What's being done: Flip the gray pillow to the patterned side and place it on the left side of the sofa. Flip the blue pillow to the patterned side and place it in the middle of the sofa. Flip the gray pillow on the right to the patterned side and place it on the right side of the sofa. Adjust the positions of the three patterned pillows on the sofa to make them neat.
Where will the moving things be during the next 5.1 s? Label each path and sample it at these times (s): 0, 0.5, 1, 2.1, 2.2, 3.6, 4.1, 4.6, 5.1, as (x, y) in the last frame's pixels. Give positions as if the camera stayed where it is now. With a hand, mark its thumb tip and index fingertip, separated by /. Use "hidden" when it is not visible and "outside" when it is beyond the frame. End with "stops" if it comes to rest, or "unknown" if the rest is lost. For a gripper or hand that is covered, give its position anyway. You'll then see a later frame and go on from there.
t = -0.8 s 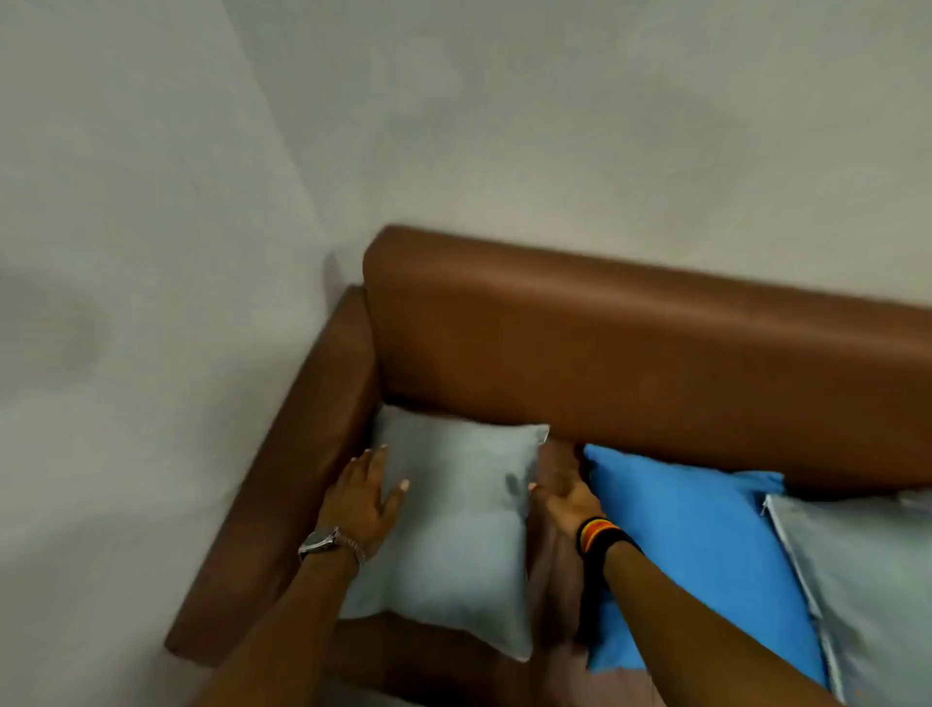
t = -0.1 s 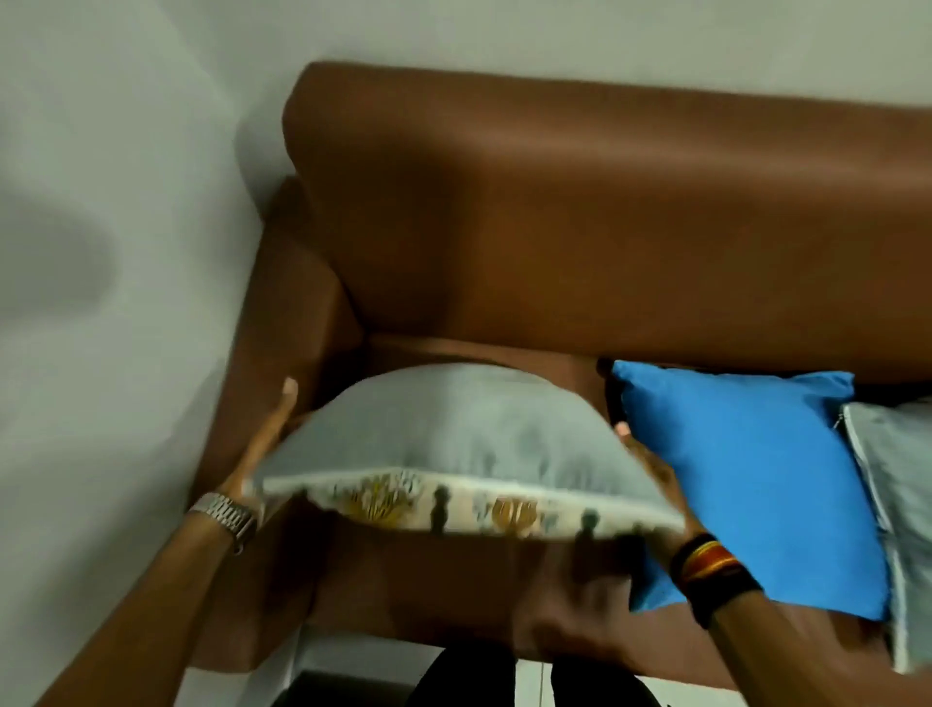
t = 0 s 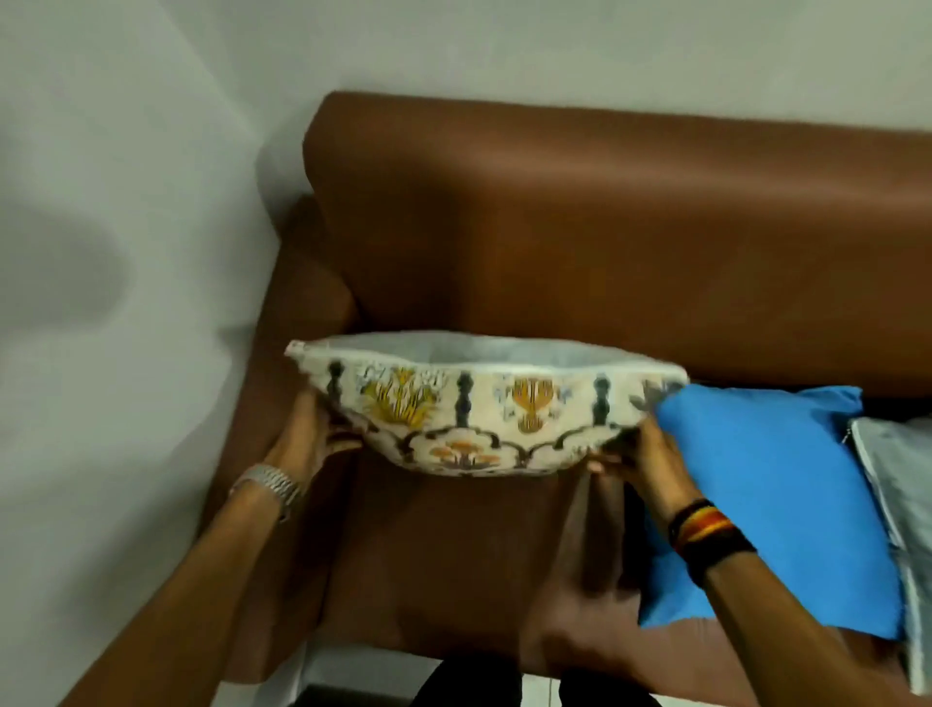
gray and cream floral pillow: (481, 405) (462, 361) stops
blue pillow with fan pattern: (772, 507) (772, 507) (789, 500) (803, 395) (779, 393) outside outside (816, 388) (802, 359)
gray and cream floral pillow: (906, 525) (906, 525) (906, 525) (906, 525) (906, 525) outside outside outside outside
left hand: (319, 368)/(358, 375) (527, 444)/(465, 415) (730, 497)/(665, 469) (744, 388)/(642, 382) (775, 423)/(681, 420) outside outside (760, 406)/(668, 393) (735, 399)/(713, 412)
right hand: (623, 412)/(597, 414) (659, 430)/(680, 409) (837, 500)/(847, 474) (907, 404)/(898, 384) outside outside outside (897, 406)/(856, 409) (891, 331)/(873, 313)

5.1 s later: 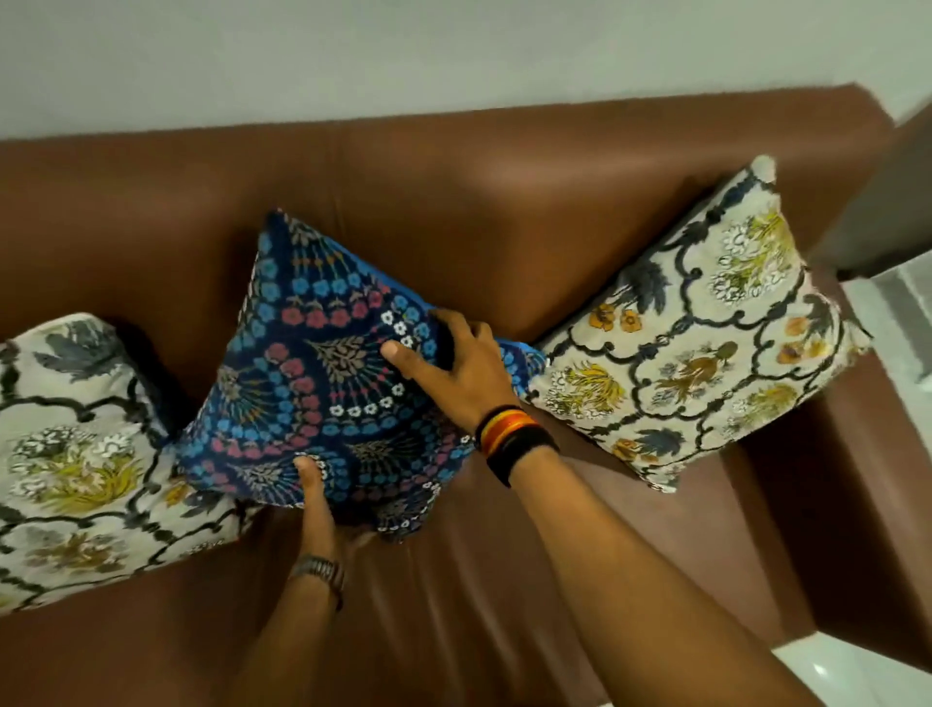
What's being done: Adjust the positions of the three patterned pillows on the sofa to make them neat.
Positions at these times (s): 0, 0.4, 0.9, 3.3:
gray and cream floral pillow: (73, 466) (73, 466) (36, 461) (108, 481)
blue pillow with fan pattern: (342, 386) (385, 375) stops
gray and cream floral pillow: (699, 343) (699, 343) (699, 343) (663, 352)
left hand: (310, 445)/(351, 448) (335, 449)/(352, 452) outside (585, 402)/(568, 428)
right hand: (381, 341)/(421, 312) (439, 363)/(483, 299) (149, 540)/(212, 491) (773, 324)/(804, 291)

